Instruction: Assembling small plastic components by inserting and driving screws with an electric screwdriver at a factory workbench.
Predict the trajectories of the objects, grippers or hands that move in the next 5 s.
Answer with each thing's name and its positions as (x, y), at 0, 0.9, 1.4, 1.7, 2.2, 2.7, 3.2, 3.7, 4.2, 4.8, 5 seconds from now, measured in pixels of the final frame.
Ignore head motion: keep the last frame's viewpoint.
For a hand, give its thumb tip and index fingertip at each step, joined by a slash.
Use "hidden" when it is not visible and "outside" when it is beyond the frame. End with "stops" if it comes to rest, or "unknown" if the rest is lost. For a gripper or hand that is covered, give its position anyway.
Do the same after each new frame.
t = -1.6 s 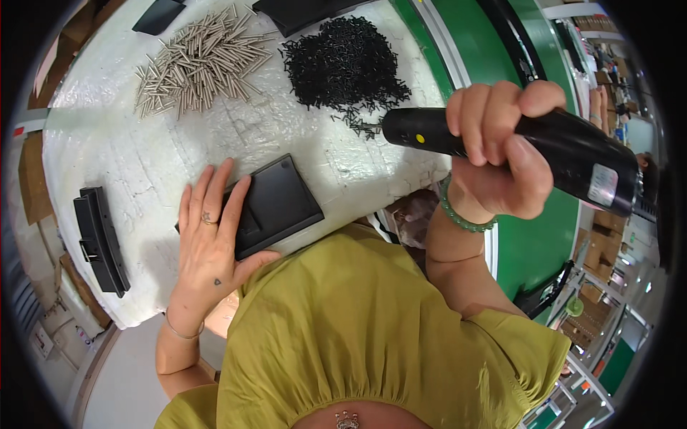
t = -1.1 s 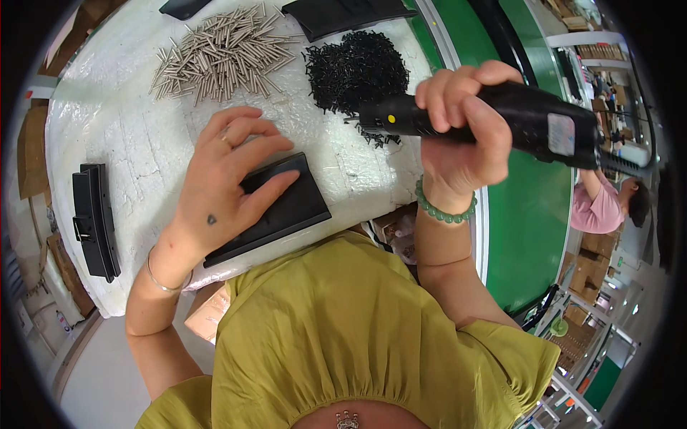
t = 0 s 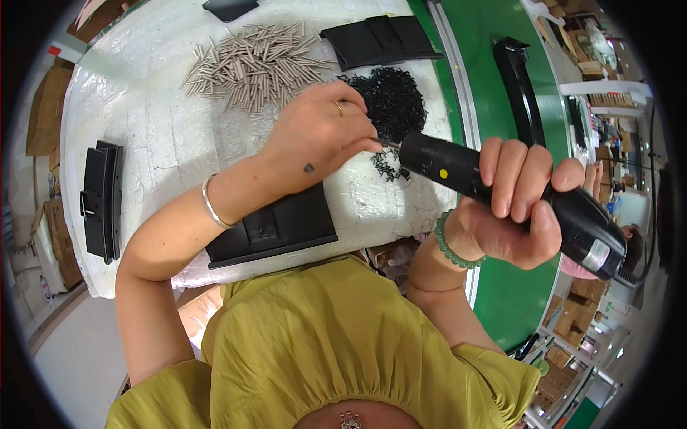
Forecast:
black electric screwdriver: (513, 195) (489, 212) (437, 216) (320, 248) (278, 249) (243, 253) (216, 260) (491, 177) (495, 173) (526, 193) (525, 194)
silver metal pin: hidden hidden (233, 155) (235, 205) (232, 205) (233, 208) (241, 209) hidden hidden (252, 226) (252, 226)
left hand: (376, 149)/(370, 136) (301, 85)/(299, 85) (243, 160)/(241, 157) (237, 209)/(234, 202) (240, 212)/(238, 204) (244, 215)/(239, 209) (261, 221)/(254, 224) (274, 255)/(273, 203) (292, 218)/(290, 174) (386, 139)/(389, 126) (385, 144)/(386, 130)
right hand: (546, 218)/(573, 177) (498, 229)/(519, 188) (474, 255)/(515, 196) (341, 309)/(365, 247) (302, 308)/(295, 256) (258, 299)/(237, 256) (225, 282)/(205, 234) (501, 165)/(509, 117) (506, 165)/(521, 121) (560, 216)/(583, 181) (559, 220)/(583, 182)

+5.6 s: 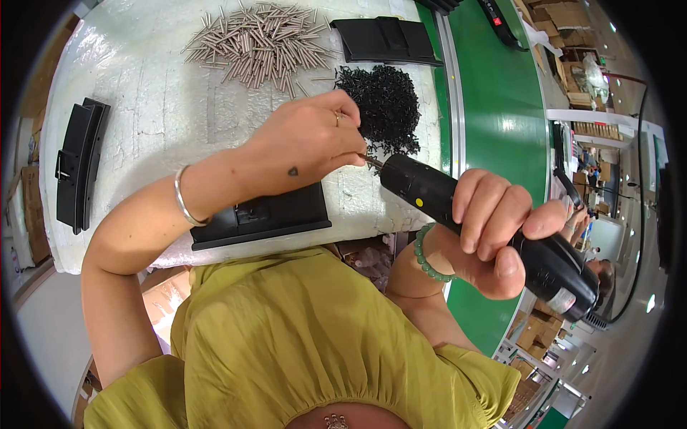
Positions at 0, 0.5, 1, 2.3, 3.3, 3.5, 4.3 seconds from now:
black electric screwdriver: (492, 225) (494, 216) (381, 234) (274, 232) (442, 153) (464, 172) (458, 219)
black plastic panel with lip: (258, 212) (258, 212) (258, 212) (258, 207) (263, 223) (264, 225) (248, 201)
silver metal pin: hidden hidden (249, 176) (257, 178) (255, 222) hidden hidden
left hand: (355, 162)/(353, 148) (308, 75)/(309, 68) (240, 186)/(242, 175) (249, 191)/(244, 190) (248, 257)/(252, 192) (241, 250)/(246, 205) (286, 172)/(292, 162)
right hand: (500, 259)/(537, 226) (510, 237)/(538, 198) (409, 304)/(457, 238) (272, 268)/(275, 209) (428, 143)/(448, 99) (489, 173)/(508, 120) (533, 297)/(574, 240)

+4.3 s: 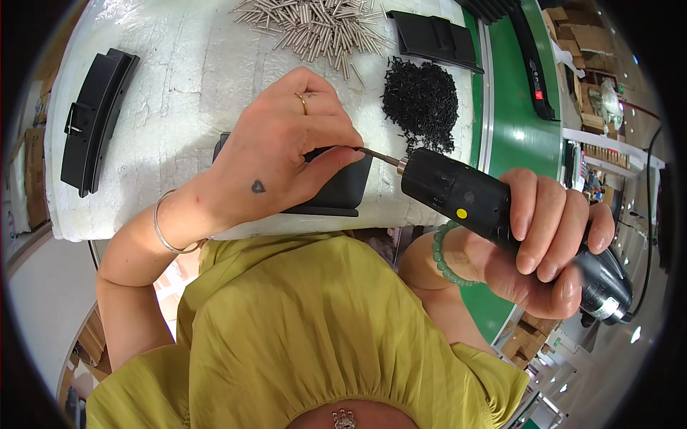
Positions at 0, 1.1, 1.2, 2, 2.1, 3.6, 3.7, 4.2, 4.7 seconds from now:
black electric screwdriver: (517, 220) (525, 225) (525, 226) (432, 189) (430, 185) (373, 169) (389, 183) (526, 179) (531, 193)
left hand: (342, 152)/(354, 143) (353, 72)/(357, 65) (348, 72)/(353, 67) (263, 166)/(267, 157) (265, 165)/(269, 157) (287, 177)/(280, 177) (284, 177)/(279, 175) (284, 210)/(314, 146) (380, 152)/(398, 128)
right hand: (568, 288)/(600, 248) (548, 269)/(581, 234) (549, 268)/(581, 234) (450, 254)/(498, 190) (449, 249)/(497, 183) (323, 207)/(375, 123) (319, 201)/(373, 110) (536, 172)/(554, 142) (545, 197)/(571, 164)

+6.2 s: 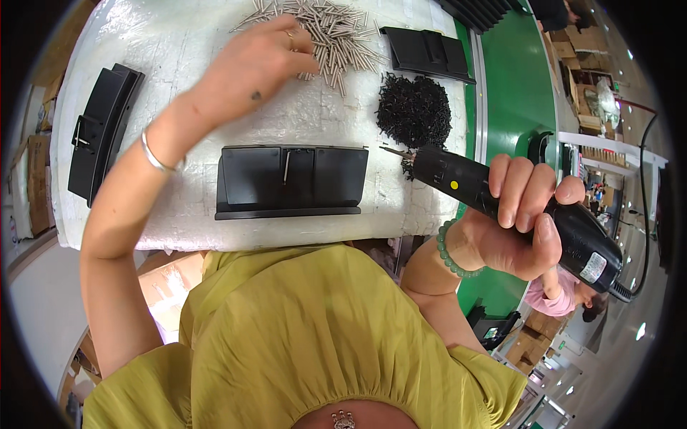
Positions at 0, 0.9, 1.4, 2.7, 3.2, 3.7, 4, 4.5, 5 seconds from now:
black electric screwdriver: (515, 206) (513, 212) (506, 204) (433, 200) (403, 199) (400, 197) (505, 183) (515, 176) (492, 157)
black plastic panel with lip: (292, 181) (292, 181) (292, 181) (297, 183) (294, 185) (298, 186) (301, 178) (53, 124) (92, 116)
silver metal pin: hidden hidden (256, 62) (306, 152) (308, 153) (311, 158) (311, 169) hidden hidden
left hand: (302, 78)/(323, 68) (276, 61)/(287, 51) (249, 69)/(257, 61) (289, 162)/(292, 157) (295, 165)/(293, 164) (300, 174)/(288, 178) (300, 187)/(314, 151) (70, 118)/(57, 81) (121, 139)/(93, 87)
right hand: (544, 230)/(573, 193) (529, 222)/(555, 186) (523, 218)/(549, 180) (439, 228)/(470, 167) (369, 229)/(405, 172) (358, 198)/(389, 144) (557, 219)/(595, 159) (545, 178)/(557, 150) (517, 162)/(524, 130)

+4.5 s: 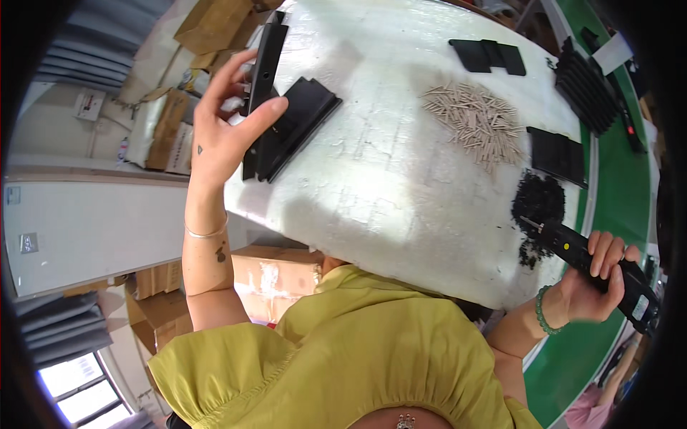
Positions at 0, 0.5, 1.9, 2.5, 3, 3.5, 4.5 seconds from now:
black electric screwdriver: (596, 268) (583, 251) (590, 250) (591, 291) (587, 296) (585, 295) (581, 293)
black plastic panel with lip: (261, 97) (282, 109) (275, 116) stops
black notched plastic panel: (488, 56) (488, 56) (430, 243) stops
left hand: (280, 101)/(267, 62) (301, 140)/(286, 85) (417, 263)/(450, 224) (487, 231)/(496, 227) (490, 239)/(493, 227) (486, 240)/(494, 227) (483, 155)/(485, 156)
right hand: (616, 272)/(628, 248) (600, 258)/(610, 231) (576, 245)/(588, 212) (602, 326)/(625, 294) (600, 334)/(624, 305) (594, 334)/(620, 308) (576, 303)/(604, 282)

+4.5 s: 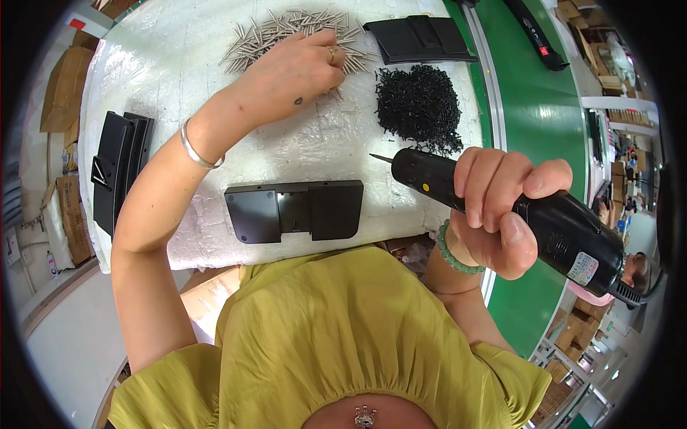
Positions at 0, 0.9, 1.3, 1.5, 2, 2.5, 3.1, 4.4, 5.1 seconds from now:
black electric screwdriver: (510, 209) (505, 212) (505, 206) (505, 208) (442, 233) (346, 262) (324, 266) (498, 156) (501, 224)
left hand: (324, 82)/(328, 82) (334, 80)/(334, 79) (342, 81)/(343, 83) (340, 87)/(338, 90) (278, 176)/(279, 166) (278, 211)/(276, 206) (283, 208)/(278, 208) (303, 209)/(295, 207) (356, 173)/(355, 162)
right hand: (506, 227)/(545, 182) (504, 222)/(538, 176) (505, 219)/(537, 171) (506, 219)/(538, 171) (476, 297)/(520, 250) (361, 328)/(386, 283) (322, 322)/(348, 292) (499, 140)/(509, 110) (562, 294)/(589, 243)

